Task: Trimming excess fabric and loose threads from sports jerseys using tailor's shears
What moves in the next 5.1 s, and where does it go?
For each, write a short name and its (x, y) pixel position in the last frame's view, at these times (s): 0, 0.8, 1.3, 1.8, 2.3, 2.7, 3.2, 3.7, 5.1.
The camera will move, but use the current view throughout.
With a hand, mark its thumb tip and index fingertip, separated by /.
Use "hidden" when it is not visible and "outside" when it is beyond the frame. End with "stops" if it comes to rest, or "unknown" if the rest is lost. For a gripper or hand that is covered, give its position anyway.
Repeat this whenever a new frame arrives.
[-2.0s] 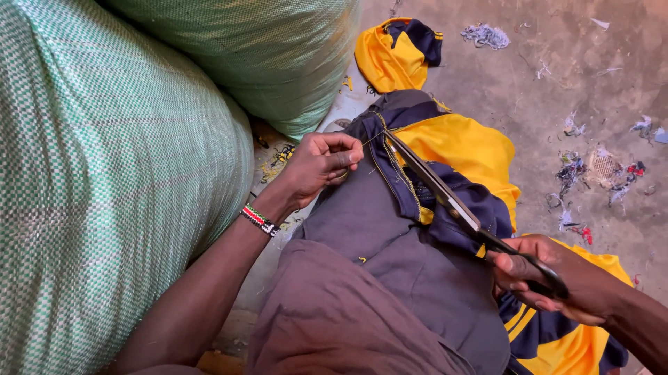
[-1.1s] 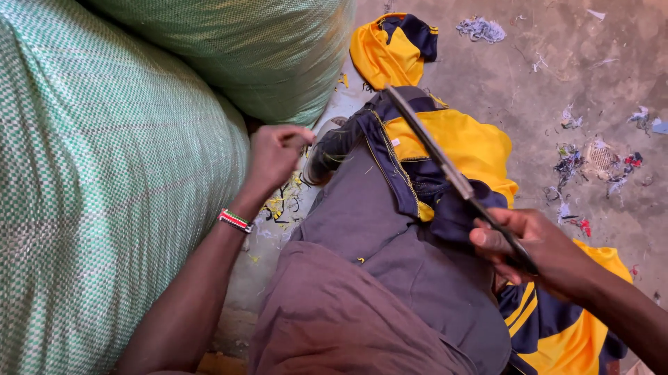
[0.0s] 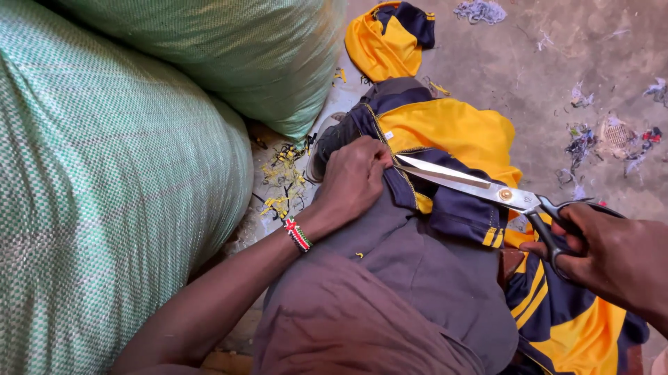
black-handled tailor's shears: (504, 195) (473, 195) (459, 178) (614, 106) (500, 107) (501, 74) (469, 118) (477, 167) (479, 176)
yellow and navy sports jersey: (444, 158) (443, 157) (440, 162) (454, 141) (452, 140) (439, 157) (431, 156) (445, 160) (439, 156)
left hand: (381, 164)/(382, 168) (366, 163)/(374, 156) (348, 148)/(376, 118) (366, 133)/(382, 115) (386, 141)/(399, 124) (369, 140)/(380, 132) (364, 145)/(368, 143) (363, 135)/(365, 132) (352, 153)/(358, 133)
right hand: (539, 257)/(571, 244) (521, 247)/(534, 224) (474, 229)/(491, 218) (559, 171)/(593, 174) (473, 164)/(493, 164) (467, 128)/(488, 134) (472, 177)/(505, 169) (508, 228)/(550, 213) (494, 242)/(531, 235)

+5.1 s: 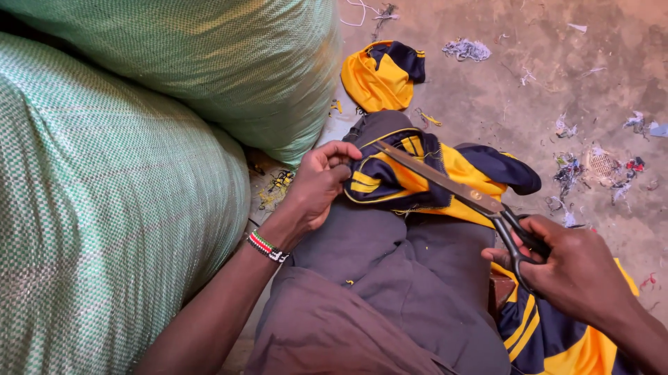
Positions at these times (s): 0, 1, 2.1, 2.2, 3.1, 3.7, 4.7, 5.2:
black-handled tailor's shears: (475, 197) (471, 206) (459, 204) (463, 201) (469, 229) (462, 217) (475, 213) (449, 214)
left hand: (351, 175)/(357, 155) (347, 161)/(350, 166) (350, 173)/(355, 177) (351, 175)/(355, 177) (356, 180)/(361, 186) (358, 185)/(356, 192) (337, 180)/(340, 182) (338, 173)/(336, 172)
right hand: (491, 262)/(527, 256) (490, 268)/(525, 260) (498, 266)/(539, 261) (500, 262)/(546, 261) (485, 297)/(523, 296) (504, 279)/(531, 262) (491, 279)/(533, 273) (497, 271)/(501, 258)

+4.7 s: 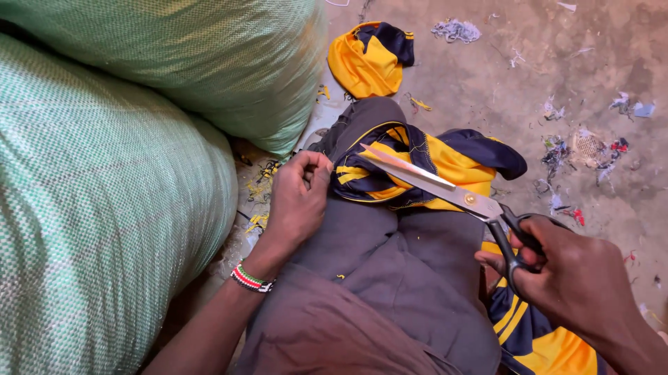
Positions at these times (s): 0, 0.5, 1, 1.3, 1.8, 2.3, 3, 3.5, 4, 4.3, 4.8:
black-handled tailor's shears: (470, 200) (443, 202) (418, 111) (408, 131) (462, 91) (421, 104) (423, 158) (479, 167) (462, 141) (539, 118) (461, 146)
yellow and navy sports jersey: (430, 165) (432, 160) (412, 163) (429, 159) (416, 157) (434, 146) (433, 172) (420, 175) (420, 170) (443, 173) (432, 181)
left hand: (328, 172)/(331, 173) (329, 164)/(326, 163) (358, 135)/(351, 117) (363, 142)/(360, 124) (337, 168)/(335, 146) (398, 159)/(401, 159) (337, 149)/(340, 148) (300, 193)/(294, 185) (310, 182)/(309, 169) (286, 166)/(294, 158) (357, 212)/(353, 183)
right hand: (487, 266)/(529, 258) (492, 258)/(496, 245) (409, 168)/(425, 163) (410, 192)/(420, 177) (438, 159)/(454, 155) (408, 170)/(423, 162) (421, 222)/(433, 214) (461, 236)/(467, 215) (450, 205)/(463, 194) (505, 196)/(511, 182) (451, 207)/(460, 200)

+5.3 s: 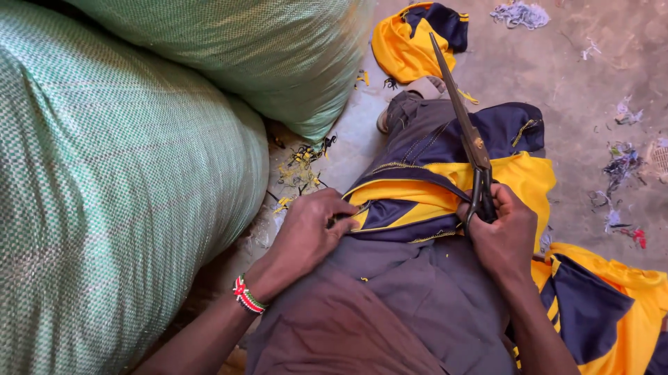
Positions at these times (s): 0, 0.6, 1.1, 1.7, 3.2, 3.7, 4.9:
black-handled tailor's shears: (474, 145) (479, 140) (486, 135) (483, 136) (507, 109) (510, 111) (507, 174)
yellow and navy sports jersey: (451, 177) (451, 174) (458, 169) (460, 166) (449, 156) (451, 155) (462, 154)
left hand: (352, 222)/(356, 213) (296, 218)/(287, 203) (363, 195)/(365, 170) (323, 154)/(325, 154) (416, 144)/(424, 142) (396, 117)/(398, 119) (390, 136)/(393, 121)
right hand: (464, 207)/(471, 199) (467, 204)/(473, 196) (473, 201)/(481, 191) (473, 199)/(481, 191) (487, 158)/(498, 163) (493, 160)/(505, 168) (530, 233)/(561, 231)

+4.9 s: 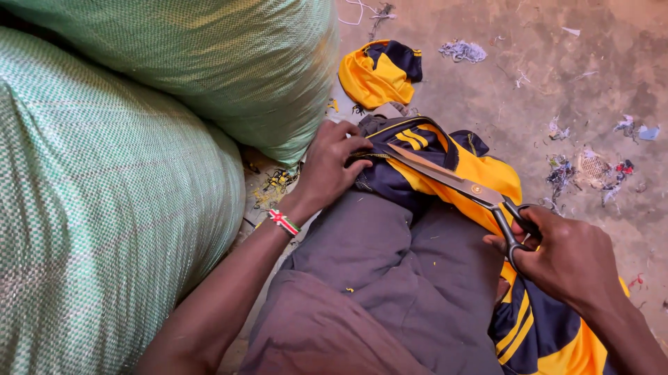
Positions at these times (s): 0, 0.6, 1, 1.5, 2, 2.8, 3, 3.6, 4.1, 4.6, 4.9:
black-handled tailor's shears: (476, 191) (469, 186) (496, 201) (506, 194) (492, 171) (497, 145) (500, 147) (504, 150) (541, 169) (497, 157) (495, 158)
yellow and navy sports jersey: (433, 172) (437, 171) (438, 173) (441, 179) (439, 174) (433, 148) (429, 146) (448, 146) (450, 181) (438, 177) (437, 176)
left hand: (364, 158)/(366, 144) (355, 138)/(357, 142) (364, 126)/(366, 128) (316, 133)/(314, 113) (397, 171)/(370, 180) (385, 161)/(390, 163) (339, 136)/(348, 134) (448, 144)/(443, 156) (402, 153)/(403, 145) (386, 184)/(380, 165) (381, 175)/(376, 175)
right hand: (501, 245)/(528, 242) (496, 244)/(526, 241) (506, 264)/(550, 261) (505, 257)/(539, 250) (471, 227)/(497, 216) (468, 192)/(487, 198) (473, 192)/(489, 199) (477, 191)/(491, 197) (508, 220)/(518, 220) (479, 211)/(491, 216) (478, 210)/(492, 216)

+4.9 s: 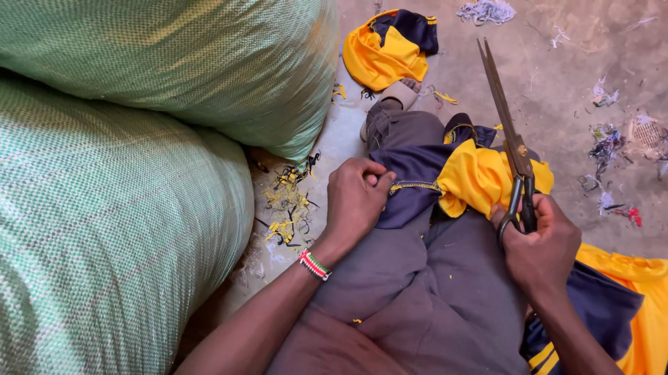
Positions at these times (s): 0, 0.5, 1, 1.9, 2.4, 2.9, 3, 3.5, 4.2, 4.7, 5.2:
black-handled tailor's shears: (517, 152) (516, 153) (512, 160) (499, 211) (479, 203) (499, 196) (505, 202) (492, 210) (511, 217) (491, 221) (460, 211)
yellow and navy sports jersey: (451, 175) (452, 176) (457, 182) (460, 182) (455, 176) (458, 184) (458, 187) (456, 181) stops
right hand: (498, 210)/(515, 217) (500, 212)/(518, 216) (509, 222)/(527, 221) (545, 269)/(577, 247) (545, 243)/(561, 243) (544, 252)/(571, 249) (532, 263)/(575, 258) (534, 270)/(570, 257) (536, 284)/(578, 284) (516, 281)/(565, 274) (495, 261)/(532, 254)

